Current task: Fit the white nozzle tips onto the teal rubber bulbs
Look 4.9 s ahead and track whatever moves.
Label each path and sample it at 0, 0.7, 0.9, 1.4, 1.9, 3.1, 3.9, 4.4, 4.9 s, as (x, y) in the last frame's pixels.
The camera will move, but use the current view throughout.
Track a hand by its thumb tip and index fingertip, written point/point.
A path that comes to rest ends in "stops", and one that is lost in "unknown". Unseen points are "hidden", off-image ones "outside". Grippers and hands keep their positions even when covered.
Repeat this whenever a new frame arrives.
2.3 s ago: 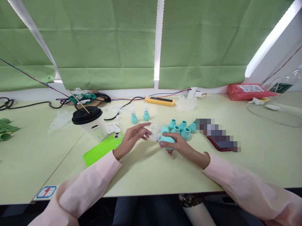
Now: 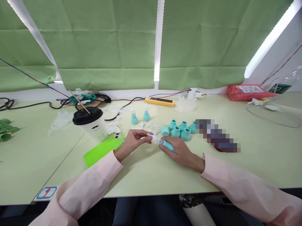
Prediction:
teal rubber bulb with clear collar: (167, 145) (166, 147) (167, 148) (167, 147) (166, 147) (127, 119) (125, 123) stops
white nozzle tip: (152, 136) (151, 139) (152, 140) (152, 140) (152, 139) (124, 111) (123, 113) stops
left hand: (153, 138)/(153, 136) (153, 141)/(152, 140) (153, 142)/(153, 142) (154, 142)/(154, 141) (156, 143)/(158, 141) (126, 115)/(125, 109) (150, 138)/(153, 131) (149, 138)/(148, 137) (149, 139)/(149, 141)
right hand: (161, 146)/(160, 143) (160, 147)/(160, 145) (160, 148)/(161, 150) (160, 147)/(162, 151) (159, 146)/(159, 149) (158, 145)/(157, 139) (163, 143)/(158, 141) (164, 143)/(158, 137) (166, 139)/(160, 133)

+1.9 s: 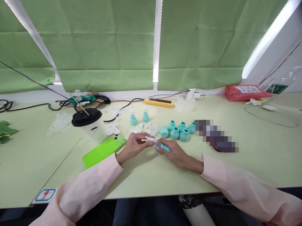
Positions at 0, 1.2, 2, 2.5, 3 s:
teal rubber bulb with clear collar: (165, 148) (126, 120) (124, 124) stops
white nozzle tip: (151, 139) (123, 112) (122, 115) stops
left hand: (155, 143)/(157, 142) (125, 116)/(124, 110) (149, 139)/(152, 132) (148, 139)/(147, 138) (148, 140)/(148, 141)
right hand: (157, 147)/(158, 150) (157, 146)/(156, 140) (161, 144)/(157, 142) (162, 144)/(157, 138) (165, 140)/(159, 134)

